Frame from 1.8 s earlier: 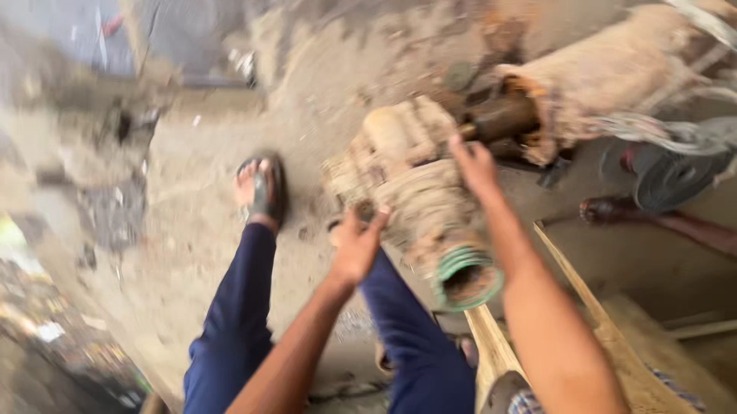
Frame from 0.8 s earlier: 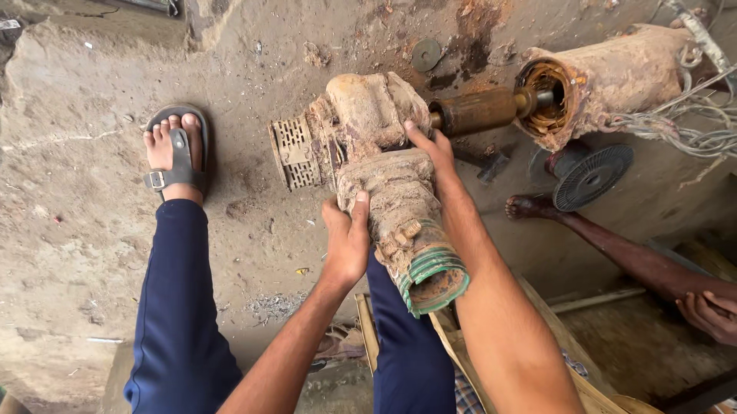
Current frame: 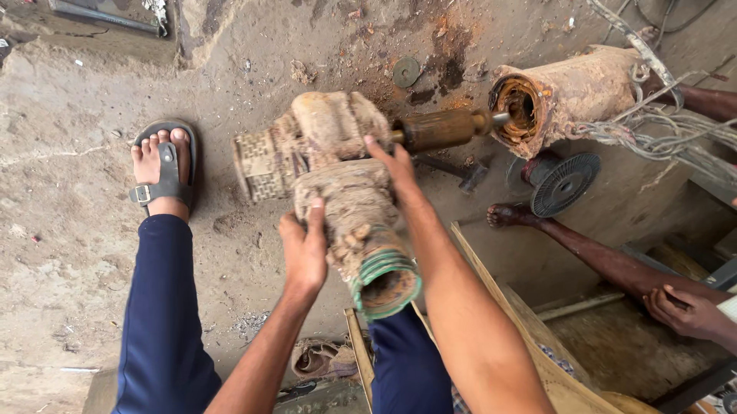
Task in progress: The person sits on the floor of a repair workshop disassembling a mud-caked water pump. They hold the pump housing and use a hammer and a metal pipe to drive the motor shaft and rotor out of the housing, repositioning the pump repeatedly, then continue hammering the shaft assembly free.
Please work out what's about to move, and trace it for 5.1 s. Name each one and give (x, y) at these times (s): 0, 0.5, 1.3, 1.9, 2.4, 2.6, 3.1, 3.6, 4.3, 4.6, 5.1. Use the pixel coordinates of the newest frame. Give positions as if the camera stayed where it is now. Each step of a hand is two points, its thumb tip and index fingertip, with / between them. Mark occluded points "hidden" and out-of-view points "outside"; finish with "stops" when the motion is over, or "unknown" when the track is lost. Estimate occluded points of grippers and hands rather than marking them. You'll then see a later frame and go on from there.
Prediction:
mud-caked pump housing with rotor shaft: (342, 167) (301, 183) (295, 154) (285, 143) (291, 173) (309, 171) (346, 170) (350, 178) (325, 167) (308, 161) (288, 140)
left hand: (317, 204)/(305, 213) (288, 229)/(267, 231) (272, 192)/(259, 201) (388, 210)/(374, 183) (372, 252)/(371, 224) (345, 231)/(351, 207) (311, 177)/(275, 178) (324, 190)/(288, 189) (329, 182)/(300, 171) (325, 201)/(305, 186) (331, 77)/(295, 67)
right hand: (370, 142)/(373, 141) (326, 154)/(358, 156) (314, 123)/(315, 141) (369, 128)/(365, 141) (387, 207)/(364, 204) (362, 192)/(340, 189) (343, 189)/(322, 177) (408, 189)/(410, 190) (414, 151)/(418, 109) (411, 135)/(410, 108) (398, 199)/(405, 167)

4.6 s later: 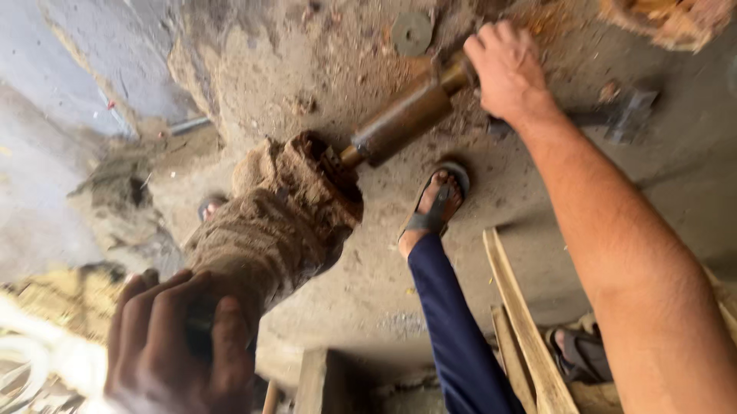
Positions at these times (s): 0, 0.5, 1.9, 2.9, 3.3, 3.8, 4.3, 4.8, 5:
mud-caked pump housing with rotor shaft: (282, 213) (255, 198) (205, 225) (206, 225) (199, 244) (198, 233) (207, 224) (198, 233) (197, 228)
left hand: (221, 299)/(200, 287) (131, 180)/(126, 173) (64, 226)/(50, 220) (67, 260)/(60, 254) (59, 284)/(51, 281) (57, 267)/(50, 264) (68, 271)/(62, 275) (71, 279)/(69, 281) (71, 275)/(71, 277)
right hand: (489, 84)/(472, 47) (493, 180)/(495, 132) (453, 282)/(462, 269) (457, 290)/(460, 274) (440, 300)/(467, 258) (443, 265)/(458, 225) (442, 260)/(446, 227) (426, 273)/(437, 241) (428, 270)/(440, 236)

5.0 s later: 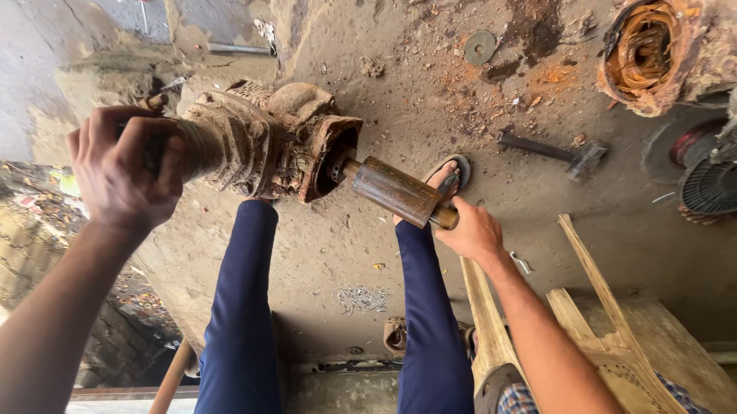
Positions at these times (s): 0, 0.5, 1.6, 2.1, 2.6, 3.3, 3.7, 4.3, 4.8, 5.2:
left hand: (172, 141)/(160, 145) (177, 137)/(164, 140) (163, 155)/(156, 152) (175, 147)/(161, 146) (189, 139)/(176, 132) (198, 131)/(181, 117) (196, 129)/(183, 122) (187, 152)/(176, 147) (193, 146)/(183, 145) (187, 154)/(176, 146)

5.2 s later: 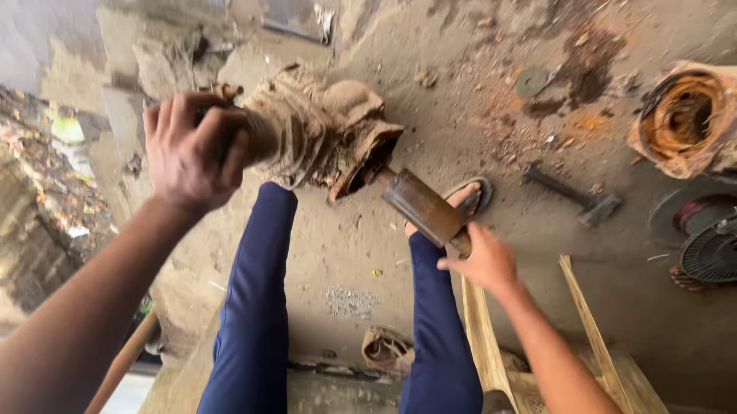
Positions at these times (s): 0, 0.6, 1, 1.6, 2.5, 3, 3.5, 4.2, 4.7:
left hand: (244, 134)/(233, 124) (246, 130)/(236, 118) (248, 129)/(232, 111) (253, 123)/(239, 116) (236, 139)/(225, 134) (209, 147)/(211, 140) (242, 138)/(236, 125) (210, 128)/(201, 122) (232, 141)/(224, 127)
right hand: (445, 260)/(471, 224) (454, 252)/(455, 243) (462, 245)/(464, 238) (462, 244)/(464, 237) (455, 250)/(463, 235) (447, 253)/(455, 237) (456, 251)/(469, 239) (450, 249)/(460, 237) (448, 256)/(464, 238)

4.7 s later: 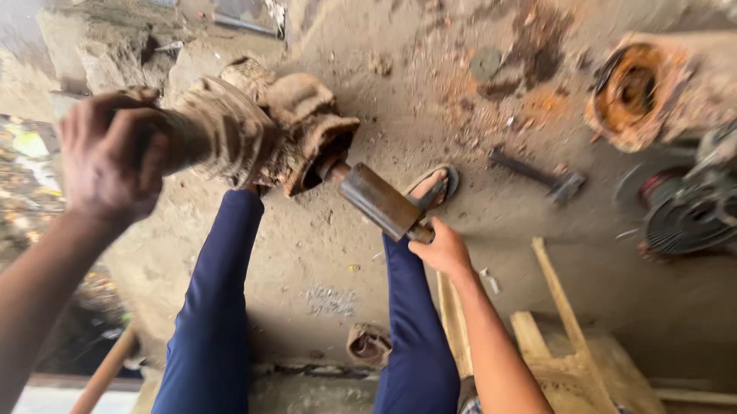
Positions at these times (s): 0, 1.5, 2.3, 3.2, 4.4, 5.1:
mud-caked pump housing with rotor shaft: (274, 132) (235, 140) (200, 139) (227, 132) (247, 147) (255, 163)
left hand: (163, 138)/(153, 124) (208, 140)/(194, 123) (173, 153)/(160, 147) (183, 184)/(162, 169) (216, 242)/(193, 225) (245, 263)/(226, 254)
right hand: (414, 244)/(430, 225) (358, 273)/(389, 250) (249, 213)/(262, 194) (260, 174)/(295, 141) (276, 177)/(320, 159) (299, 189)/(331, 165)

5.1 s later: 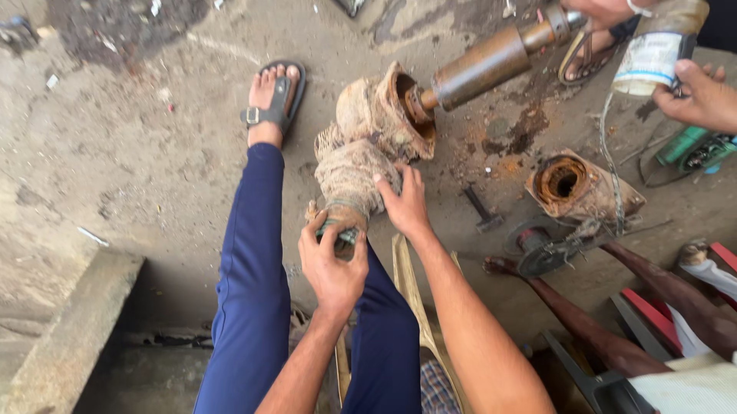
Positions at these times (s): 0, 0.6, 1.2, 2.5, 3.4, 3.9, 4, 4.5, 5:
mud-caked pump housing with rotor shaft: (363, 147) (382, 141) (380, 140) (420, 114) (432, 118) (441, 128) (441, 126) (472, 138) (451, 136)
left hand: (360, 236)/(347, 225) (402, 235)/(385, 222) (395, 236)/(383, 218) (521, 158)/(504, 146) (538, 176)/(524, 160) (527, 202)/(517, 183) (523, 201)/(512, 185) (502, 186)/(492, 172) (460, 122)/(449, 109)
right hand: (377, 179)/(396, 166) (380, 164)/(414, 157) (377, 166)/(410, 161) (461, 129)/(453, 104) (480, 139)/(472, 114) (483, 156)/(477, 133) (480, 154)/(473, 130) (487, 176)/(477, 173) (465, 202)/(449, 197)

